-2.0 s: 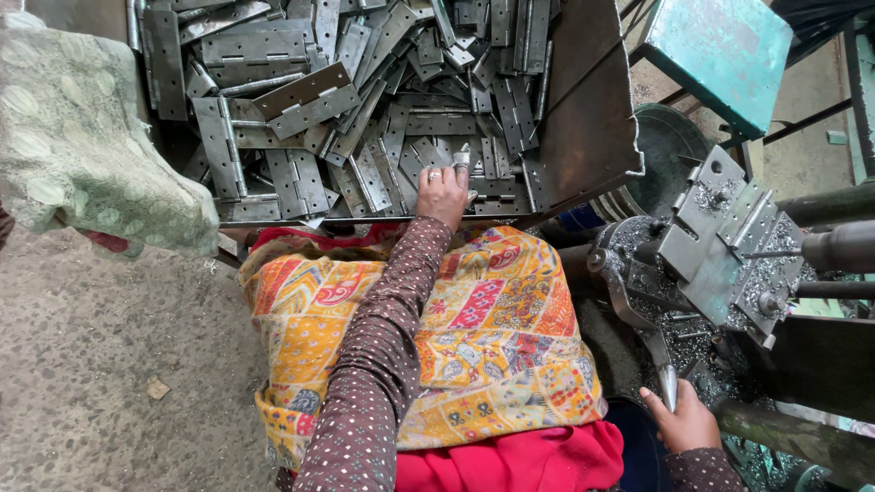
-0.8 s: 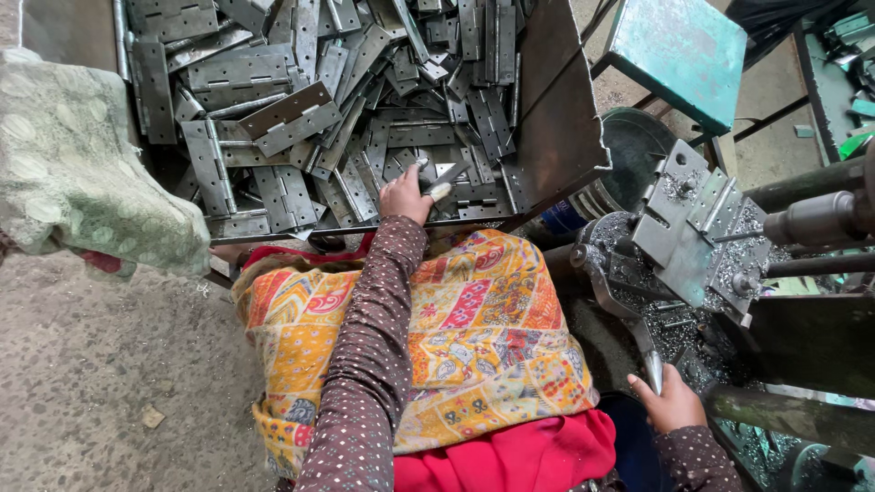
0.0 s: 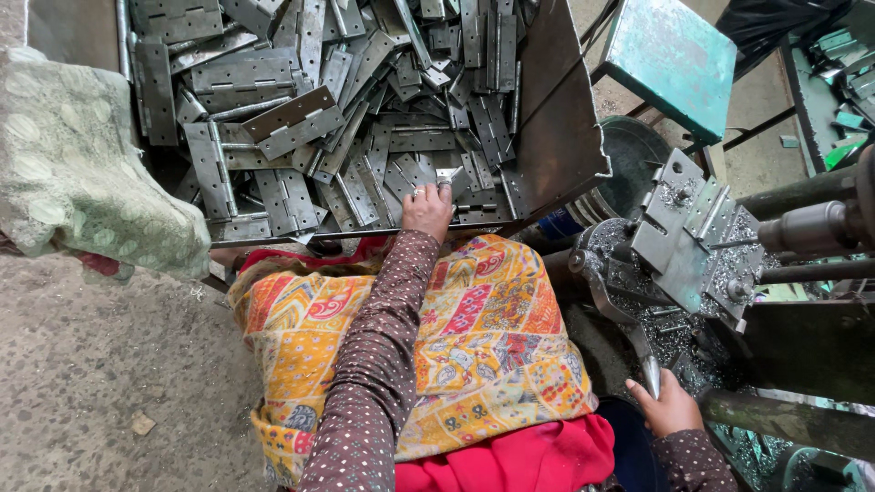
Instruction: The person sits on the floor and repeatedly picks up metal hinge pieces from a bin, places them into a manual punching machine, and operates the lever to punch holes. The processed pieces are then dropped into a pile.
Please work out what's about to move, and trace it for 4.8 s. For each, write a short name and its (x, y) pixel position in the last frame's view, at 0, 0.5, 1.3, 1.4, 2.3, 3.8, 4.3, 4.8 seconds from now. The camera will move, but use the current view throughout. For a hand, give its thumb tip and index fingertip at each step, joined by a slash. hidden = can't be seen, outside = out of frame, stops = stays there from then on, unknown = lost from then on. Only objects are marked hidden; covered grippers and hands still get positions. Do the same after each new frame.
metal machine lever: (638, 340) (637, 339) (659, 345) (658, 347) (649, 348) (624, 366) (626, 361) (634, 355)
steel butt hinge: (710, 213) (710, 213) (710, 213) (710, 213) (710, 213) (710, 213) (726, 195) hidden
steel butt hinge: (450, 183) (463, 184) (451, 218) (448, 218) (669, 300) (719, 279) (715, 258) (727, 261)
left hand: (444, 199)/(442, 188) (453, 205)/(461, 184) (430, 226)/(429, 218) (428, 225)/(426, 210) (640, 288)/(641, 268) (698, 302)/(691, 292) (694, 281)/(692, 272) (696, 300)/(689, 286)
right hand: (628, 380)/(652, 376) (628, 380)/(651, 375) (645, 387)/(668, 390) (646, 386)/(668, 388) (631, 385)/(655, 390) (606, 400)/(630, 398) (611, 392)/(637, 390) (616, 391)/(641, 392)

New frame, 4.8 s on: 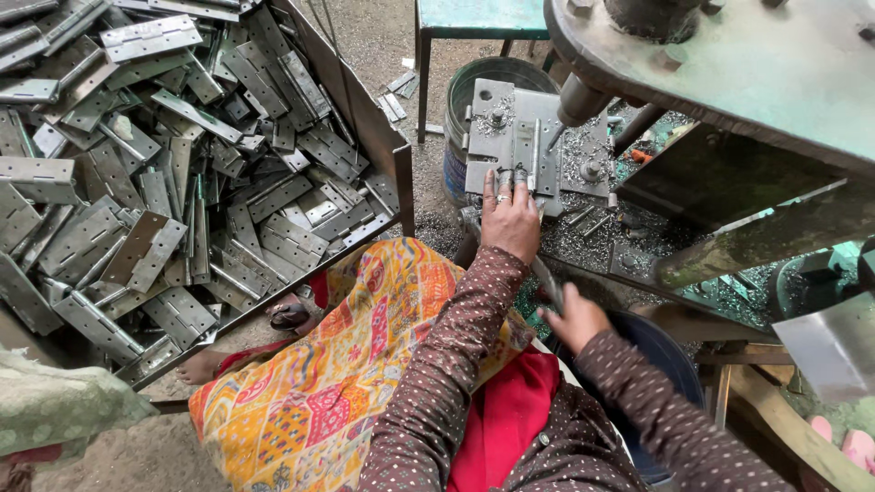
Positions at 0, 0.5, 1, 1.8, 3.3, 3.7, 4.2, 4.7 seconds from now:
steel butt hinge: (535, 156) (538, 134) (538, 122) (539, 182) (534, 160) (540, 165) (541, 169) (539, 152)
left hand: (530, 204)/(523, 194) (530, 187)/(530, 180) (530, 170)/(526, 175) (538, 233)/(539, 211) (540, 211)/(529, 193) (533, 210)/(528, 196) (538, 210)/(530, 200) (533, 190)/(527, 184)
right hand: (541, 311)/(566, 298) (541, 302)/(569, 289) (545, 302)/(573, 294) (579, 270)/(598, 250) (568, 280)/(577, 267) (560, 295)/(576, 274) (553, 299)/(580, 289) (551, 312)/(575, 297)

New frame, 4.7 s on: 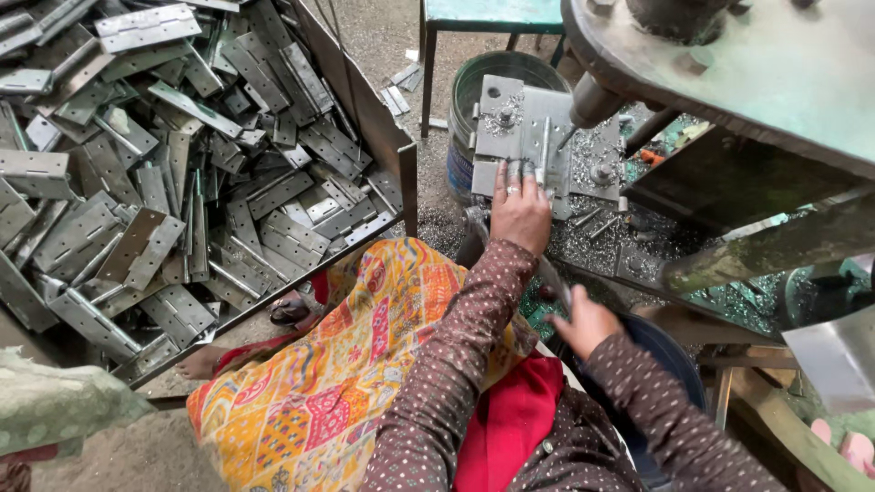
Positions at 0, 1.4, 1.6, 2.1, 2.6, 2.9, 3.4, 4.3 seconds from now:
metal machine lever: (547, 271) (541, 261) (540, 254) (543, 256) (540, 259) (536, 259) (545, 254) (539, 248)
steel butt hinge: (544, 153) (544, 114) stops
steel butt hinge: hidden (267, 249) (267, 249) (244, 239) (252, 230) (244, 231) (251, 233) (396, 193)
left hand: (539, 192)/(532, 186) (326, 253)/(318, 242) (230, 282)/(188, 289) (273, 257)/(262, 246) (271, 238)/(272, 227) (283, 244)/(285, 239) (281, 249)/(278, 237) (369, 223)/(366, 206)
right hand: (554, 315)/(578, 300) (557, 315)/(589, 294) (556, 306)/(585, 280) (555, 303)/(582, 287) (549, 307)/(576, 295) (546, 305)/(571, 286) (555, 302)/(580, 285) (543, 297)/(573, 284)

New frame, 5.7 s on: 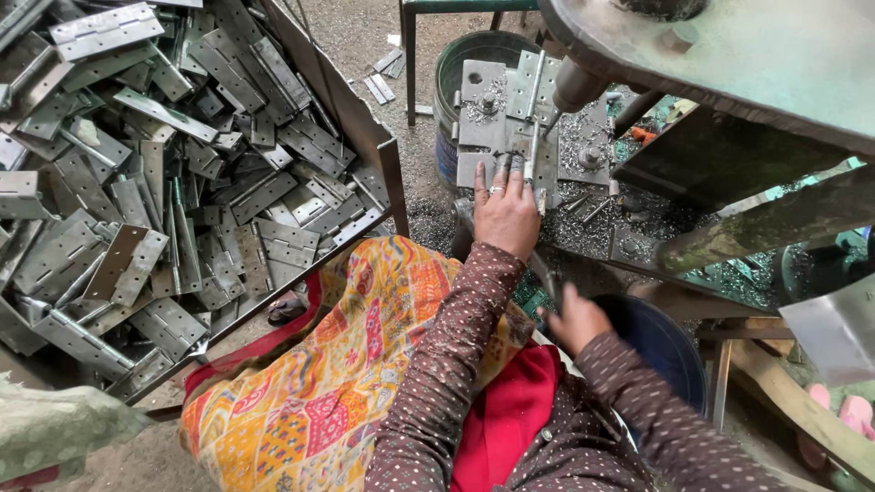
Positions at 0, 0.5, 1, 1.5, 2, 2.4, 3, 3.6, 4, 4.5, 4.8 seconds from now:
metal machine lever: (540, 268) (542, 254) (539, 248) (541, 244) (536, 245) (551, 263) (544, 254) (544, 262) (540, 265) stops
steel butt hinge: (533, 159) (531, 141) (536, 126) (541, 106) (531, 105) (536, 201) (498, 154) (535, 159) (533, 161) (530, 146) (535, 128)
left hand: (526, 192)/(522, 187) (528, 174)/(522, 167) (532, 170)/(528, 164) (529, 155)/(524, 154) (526, 160)/(520, 164) (536, 231)/(535, 211) (518, 173)/(497, 151) (530, 194)/(524, 182) (524, 194)/(521, 183) (521, 188)/(517, 182) (530, 169)/(527, 160)
right hand: (539, 307)/(568, 296) (547, 297)/(575, 287) (544, 297)/(574, 284) (549, 294)/(577, 286) (550, 287)/(570, 273) (572, 271)/(595, 243) (571, 270)/(588, 250) (562, 286)/(583, 261) (542, 308)/(568, 290) stops

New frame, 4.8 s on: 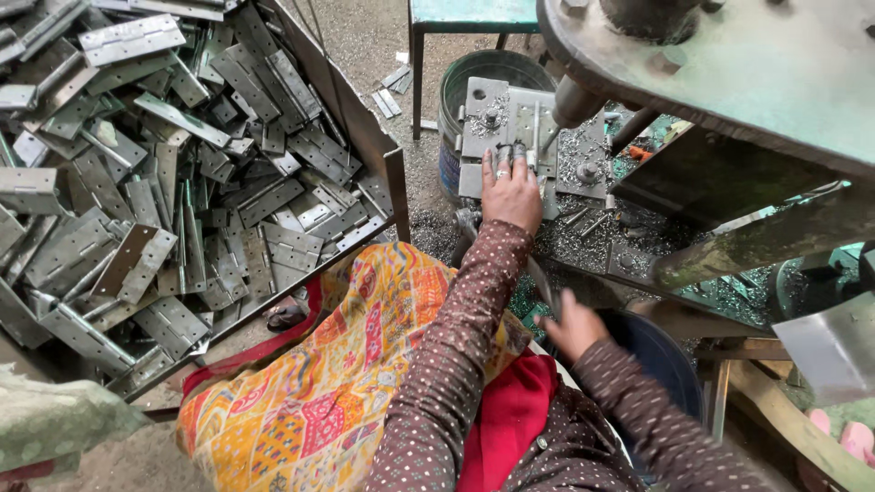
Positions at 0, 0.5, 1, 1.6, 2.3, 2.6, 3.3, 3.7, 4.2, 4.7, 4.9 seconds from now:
metal machine lever: (537, 276) (540, 262) (515, 265) (532, 259) (522, 254) (534, 256) (535, 261) (534, 273) (531, 276) (533, 259) (528, 277)
steel butt hinge: (535, 138) (534, 116) (523, 107) (523, 107) (523, 107) (523, 107) (523, 107) (523, 107) (523, 107) (521, 80) (525, 85)
steel butt hinge: (260, 260) (260, 260) (260, 260) (282, 232) (361, 204) (515, 159) (521, 166) (525, 160) (526, 161) (524, 139) (526, 149)
left hand: (529, 177)/(527, 170) (527, 165)/(523, 162) (432, 234)/(423, 220) (250, 266)/(243, 265) (336, 234)/(334, 221) (521, 232)/(513, 192) (517, 204)/(510, 183) (515, 196)/(510, 182) (516, 196)/(510, 180) (519, 173)/(514, 165) (514, 190)/(509, 183)
right hand: (538, 316)/(563, 297) (541, 309)/(569, 299) (533, 311)/(557, 297) (543, 304)/(570, 290) (529, 300)/(555, 291) (535, 300)/(563, 288) (534, 302)/(562, 286) (534, 306)/(560, 299) (531, 312)/(554, 300) (535, 302)/(563, 290) (524, 318)/(546, 307)

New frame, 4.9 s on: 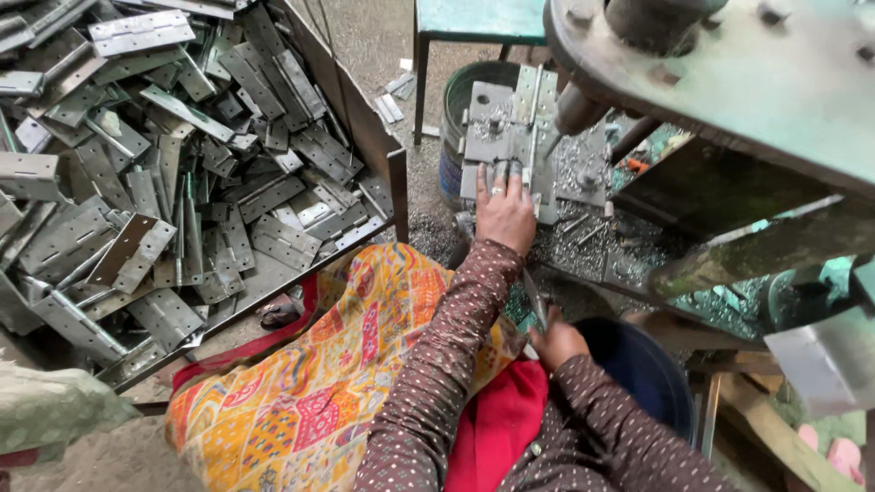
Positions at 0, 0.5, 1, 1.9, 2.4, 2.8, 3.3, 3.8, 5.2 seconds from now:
metal machine lever: (529, 286) (528, 286) (532, 285) (541, 265) (541, 261) (538, 261) (535, 281) (531, 284) (534, 263)
steel butt hinge: (530, 160) (538, 138) (540, 118) (561, 189) (526, 171) (535, 176) (537, 174) (532, 154) (519, 124)
left hand: (520, 198)/(515, 191) (530, 183)/(528, 182) (527, 161)/(524, 167) (551, 202)/(545, 201) (516, 181)/(500, 155) (526, 205)/(522, 194) (525, 209)/(520, 203) (524, 196)/(518, 192) (525, 160)/(521, 164)
right hand: (524, 327)/(546, 317) (530, 330)/(553, 313) (529, 322)/(554, 311) (560, 284)/(580, 259) (559, 285)/(570, 268) (557, 288)/(568, 270) (535, 325)/(561, 307) (528, 326)/(553, 311) (537, 309)/(565, 297)

